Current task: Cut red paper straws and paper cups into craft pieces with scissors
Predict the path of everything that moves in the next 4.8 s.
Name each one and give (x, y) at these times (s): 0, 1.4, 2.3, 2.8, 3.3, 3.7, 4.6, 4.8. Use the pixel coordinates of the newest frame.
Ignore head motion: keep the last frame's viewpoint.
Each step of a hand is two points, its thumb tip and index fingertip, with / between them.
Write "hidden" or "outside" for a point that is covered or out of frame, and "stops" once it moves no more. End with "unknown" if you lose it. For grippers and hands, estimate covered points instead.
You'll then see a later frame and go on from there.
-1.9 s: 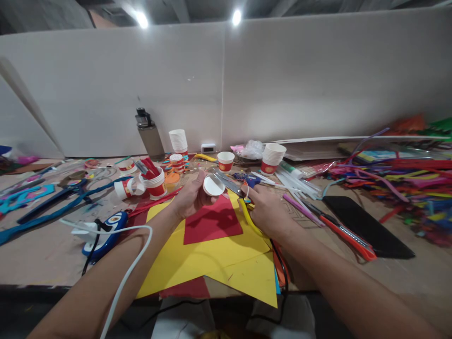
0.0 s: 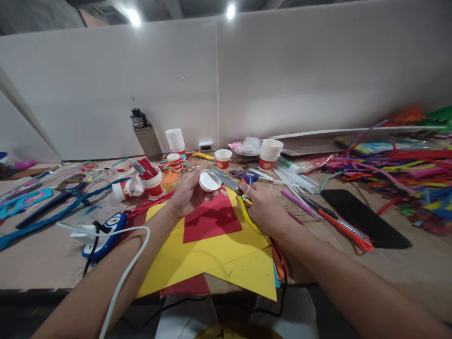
scissors with yellow and red handles: (239, 191) (239, 190) (241, 190) (241, 190) (240, 191) (242, 191) (234, 217) (234, 215)
left hand: (200, 167)/(214, 176) (203, 172)/(214, 178) (205, 171)/(218, 178) (202, 169)/(216, 176) (205, 172)/(215, 180) (201, 168)/(216, 177) (210, 182)/(205, 163) (211, 184)/(208, 165)
right hand: (242, 200)/(239, 186) (240, 199)/(238, 183) (242, 199)/(239, 184) (246, 200)/(239, 183) (243, 200)/(238, 185) (247, 200)/(240, 188) (241, 212)/(228, 204) (244, 208)/(228, 201)

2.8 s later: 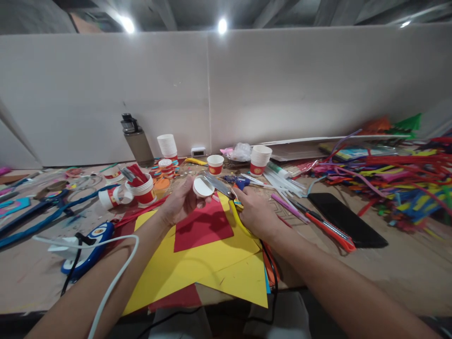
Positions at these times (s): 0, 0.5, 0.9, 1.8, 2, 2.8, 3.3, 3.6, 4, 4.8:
scissors with yellow and red handles: (232, 196) (231, 196) (233, 197) (225, 224) (224, 222) (246, 182) (228, 193) (228, 212) (229, 214) (217, 223)
round white paper cup base: (203, 186) (203, 189) (202, 185) (200, 180) (202, 182) (208, 190) (182, 171) (173, 170) (188, 181) (184, 178)
left hand: (193, 176)/(207, 182) (195, 178)/(206, 187) (192, 175)/(207, 183) (201, 188)/(196, 169) (202, 190)/(199, 171) (214, 202)/(211, 184) (177, 173)/(180, 171) (166, 170)/(172, 171) (183, 178)/(186, 183) (179, 178)/(183, 176)
right hand: (237, 205)/(230, 189) (234, 206)/(229, 190) (238, 205)/(231, 193) (232, 218)/(219, 210) (234, 213)/(219, 207) (240, 196)/(241, 174) (233, 209)/(228, 189) (237, 218)/(227, 209) (230, 212)/(230, 209) (210, 253)/(208, 244)

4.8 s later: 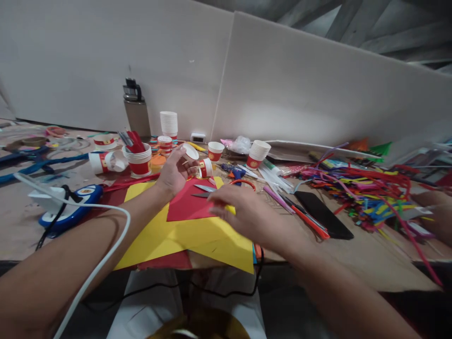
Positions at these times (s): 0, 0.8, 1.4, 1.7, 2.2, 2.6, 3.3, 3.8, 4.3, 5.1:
scissors with yellow and red handles: (220, 195) (228, 180) (238, 172) (237, 173) (236, 174) (236, 174) (235, 175) stops
round white paper cup base: (190, 152) (175, 133) (216, 160) (217, 164) (218, 164) (217, 164) (219, 167) (215, 166) (217, 172) (214, 171)
left hand: (186, 149)/(189, 150) (165, 125)/(188, 126) (212, 165)/(215, 147) (215, 168)/(217, 151) (216, 169)/(216, 152) (214, 166)/(217, 154) (214, 166)/(222, 159) (209, 161)/(220, 161) (211, 164)/(223, 165) (208, 160)/(219, 165)
right hand: (212, 219)/(209, 213) (232, 192)/(228, 177) (233, 183)/(235, 164) (232, 182)/(234, 165) (230, 184)/(233, 168) (229, 184)/(233, 168) (232, 184)/(233, 170) stops

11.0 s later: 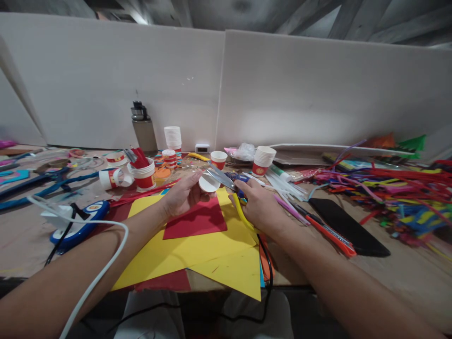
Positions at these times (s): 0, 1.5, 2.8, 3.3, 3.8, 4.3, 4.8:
round white paper cup base: (209, 183) (205, 181) (206, 181) (206, 185) (205, 184) (202, 184) (202, 173)
left hand: (202, 171)/(211, 176) (197, 167)/(213, 176) (199, 168)/(213, 177) (201, 169)/(215, 181) (199, 168)/(212, 183) (197, 164)/(213, 183) (206, 181)/(202, 162)

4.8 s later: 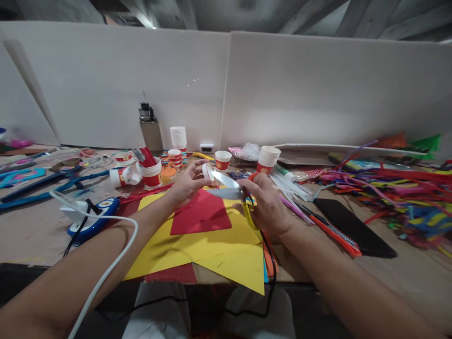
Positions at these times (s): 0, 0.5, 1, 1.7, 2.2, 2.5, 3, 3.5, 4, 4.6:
scissors with yellow and red handles: (242, 193) (258, 177) (248, 180) (239, 199) (238, 209) (237, 208) (239, 204) (239, 197) (221, 206) (221, 206)
round white paper cup base: (208, 172) (204, 171) (196, 172) (189, 173) (194, 173) (198, 171) (200, 174) (193, 169) (189, 165) (197, 179)
left hand: (211, 180)/(207, 162) (197, 166)/(209, 165) (201, 173)/(200, 164) (195, 173)/(194, 164) (196, 165)/(200, 167) (204, 177)/(203, 164) (206, 179)/(204, 170) (196, 164)/(196, 162) (191, 162)/(194, 159) (202, 177)/(203, 177)
right hand: (238, 202)/(236, 182) (248, 184)/(249, 173) (243, 189)/(245, 177) (249, 210)/(242, 202) (237, 209)/(246, 210) (239, 208)/(237, 210) (239, 209)/(237, 212) (235, 198)/(237, 207) (226, 197)/(227, 195) (210, 266)/(205, 255)

